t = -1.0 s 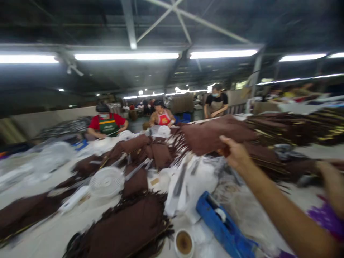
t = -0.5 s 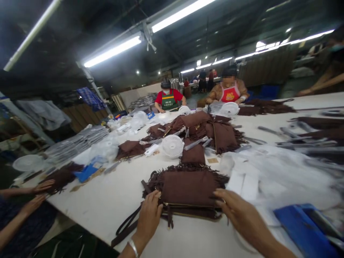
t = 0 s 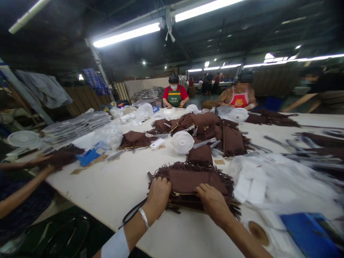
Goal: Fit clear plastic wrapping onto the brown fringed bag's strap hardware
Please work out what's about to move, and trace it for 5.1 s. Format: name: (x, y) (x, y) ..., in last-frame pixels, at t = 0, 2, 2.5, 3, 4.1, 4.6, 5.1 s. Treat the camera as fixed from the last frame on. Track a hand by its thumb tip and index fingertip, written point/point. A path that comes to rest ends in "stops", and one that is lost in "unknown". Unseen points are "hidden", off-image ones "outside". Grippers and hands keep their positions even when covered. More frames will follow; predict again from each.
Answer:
brown fringed bag: (189, 183) (191, 198) stops
right hand: (201, 195)/(198, 196) (201, 257)/(199, 255) outside outside outside outside outside

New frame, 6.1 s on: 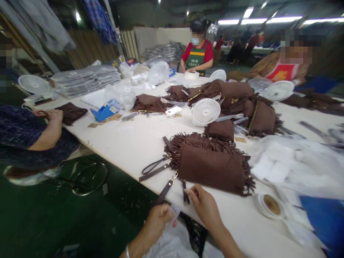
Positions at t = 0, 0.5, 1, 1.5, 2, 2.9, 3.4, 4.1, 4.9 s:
small clear plastic sleeve: (174, 213) (163, 205) (170, 204) (174, 204) (179, 205) (182, 204) (183, 204) (181, 206) (181, 203)
left hand: (175, 211)/(175, 222) (166, 211)/(166, 216) (171, 211)/(169, 216) unknown
right hand: (186, 192)/(190, 198) (181, 190)/(186, 194) (178, 190)/(182, 194) (178, 190)/(183, 194) (181, 189)/(183, 194) (184, 189)/(185, 195) (184, 189)/(187, 196) (182, 193)/(185, 196) (182, 192)/(188, 197)

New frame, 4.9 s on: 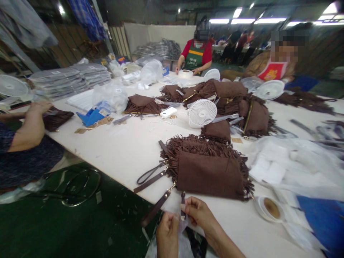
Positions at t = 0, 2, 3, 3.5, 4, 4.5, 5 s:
small clear plastic sleeve: (182, 225) (182, 243) (182, 222) (181, 227) (177, 226) (170, 223) (168, 220)
left hand: (177, 214)/(179, 221) (185, 235)/(179, 239) (175, 223)/(176, 225) (173, 227)/(176, 229) (168, 226)/(171, 228) (163, 228)/(166, 228) (162, 224)/(165, 223)
right hand: (181, 205)/(187, 209) (192, 240)/(192, 248) (191, 228)/(184, 225) (195, 223)/(191, 219) (197, 211)/(195, 216) (183, 208)/(186, 208) (182, 201)/(182, 211)

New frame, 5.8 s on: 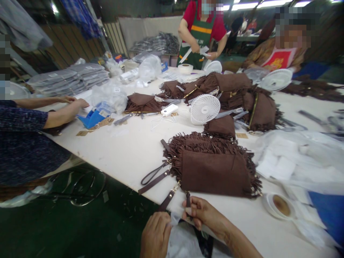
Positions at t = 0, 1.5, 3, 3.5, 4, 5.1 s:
small clear plastic sleeve: (175, 219) (177, 220) (185, 225) (188, 221) (187, 223) (190, 216)
left hand: (169, 225)/(171, 224) (170, 224)/(173, 225) (186, 217)/(189, 219) (189, 211)/(188, 217) (187, 206)/(190, 210) (189, 201)/(189, 200)
right hand: (187, 210)/(186, 207) (186, 203)/(186, 203) (188, 204)/(187, 207) (191, 196)/(194, 200) (194, 197)/(188, 196) (197, 209)/(191, 202)

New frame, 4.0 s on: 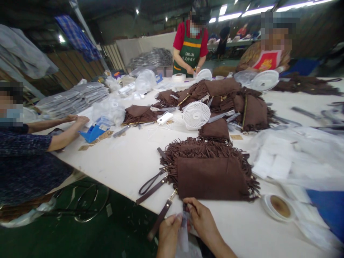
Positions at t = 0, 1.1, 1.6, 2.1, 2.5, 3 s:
small clear plastic sleeve: (183, 231) (186, 223) (188, 225) (189, 221) stops
left hand: (182, 213)/(187, 218) (184, 208)/(185, 207) unknown
right hand: (189, 204)/(184, 203) (193, 216)/(186, 209) (191, 206)/(189, 212) (194, 205)/(191, 207) (194, 204)/(190, 207) (192, 203)/(188, 206)

